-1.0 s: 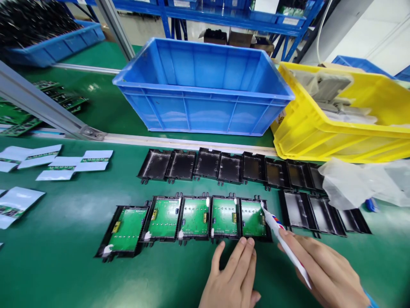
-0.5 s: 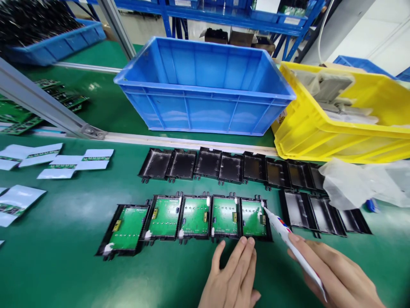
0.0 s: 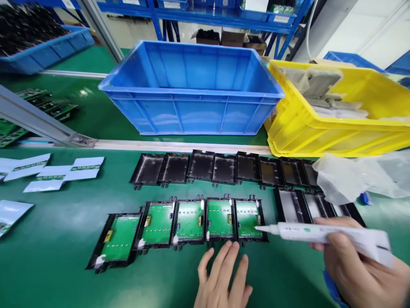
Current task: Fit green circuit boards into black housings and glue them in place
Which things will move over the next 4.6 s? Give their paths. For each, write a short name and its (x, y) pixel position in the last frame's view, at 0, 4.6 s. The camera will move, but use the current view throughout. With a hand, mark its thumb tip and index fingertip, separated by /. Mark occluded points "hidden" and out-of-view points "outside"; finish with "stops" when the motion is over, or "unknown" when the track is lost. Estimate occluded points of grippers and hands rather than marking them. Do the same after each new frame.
white glue tube: (327, 235) (285, 231)
right hand: (322, 230)/(313, 224) (278, 227)/(270, 221)

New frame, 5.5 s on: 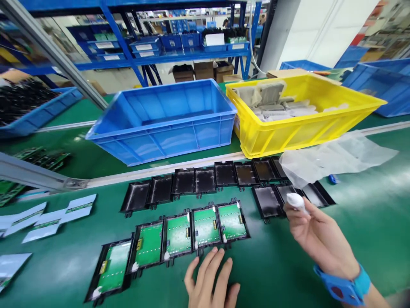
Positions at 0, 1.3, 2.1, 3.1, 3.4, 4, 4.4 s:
white glue tube: (297, 204) (254, 208) (245, 205) (273, 184) (293, 184) (326, 184) (320, 188)
black housing with green board: (113, 268) (114, 272) (111, 254) (95, 249) stops
black housing with green board: (148, 246) (148, 249) (146, 246) (130, 244) stops
black housing with green board: (178, 235) (178, 239) (174, 238) (160, 235) stops
black housing with green board: (206, 227) (206, 230) (201, 230) (188, 226) stops
black housing with green board: (232, 222) (233, 223) (227, 221) (213, 218) stops
left hand: (229, 274)/(232, 261) (114, 306)/(81, 295) (124, 278)/(83, 254) outside/(167, 283) (175, 253)/(181, 233) unknown
right hand: (301, 203)/(294, 200) (262, 208)/(259, 205) (251, 205)/(246, 201) (272, 190)/(274, 181) (288, 186)/(294, 180) (315, 180)/(316, 177) (316, 181)/(314, 180)

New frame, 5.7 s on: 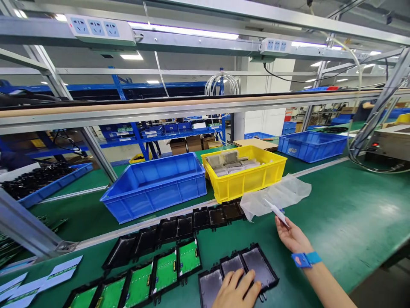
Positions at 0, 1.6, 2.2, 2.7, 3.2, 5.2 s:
black housing with green board: (82, 299) outside outside outside outside (148, 189)
black housing with green board: (111, 294) (111, 294) (111, 294) (111, 294) (115, 305) (151, 196)
large blue plastic bin: (157, 186) (157, 186) (166, 185) (165, 191) stops
left hand: outside/(258, 282) outside (58, 291)/(65, 272) (50, 275)/(58, 266) (13, 298)/(14, 285) (37, 299)/(44, 282)

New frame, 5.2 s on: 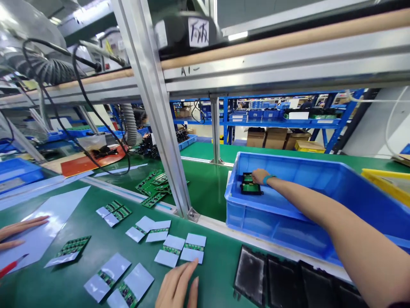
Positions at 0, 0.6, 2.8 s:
black housing with green board: (249, 179) (246, 180) (269, 185)
black housing with green board: (251, 189) (247, 189) (267, 194)

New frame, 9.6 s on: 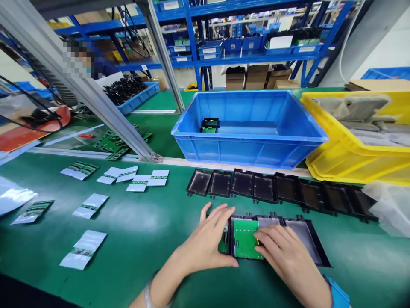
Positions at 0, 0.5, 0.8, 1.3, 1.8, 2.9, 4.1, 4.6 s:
left hand: (240, 271)/(237, 208) (236, 260)/(235, 224) (236, 258)/(238, 230) (234, 253)/(240, 227) (234, 252)/(241, 229) (238, 259)/(239, 229) (244, 264)/(241, 231) (99, 240)/(81, 230)
right hand: (258, 244)/(254, 239) (256, 237)/(249, 234) (254, 236)/(248, 233) (254, 234)/(249, 233) (254, 233)/(247, 232) (251, 232)/(246, 233) (247, 240)/(246, 249) unknown

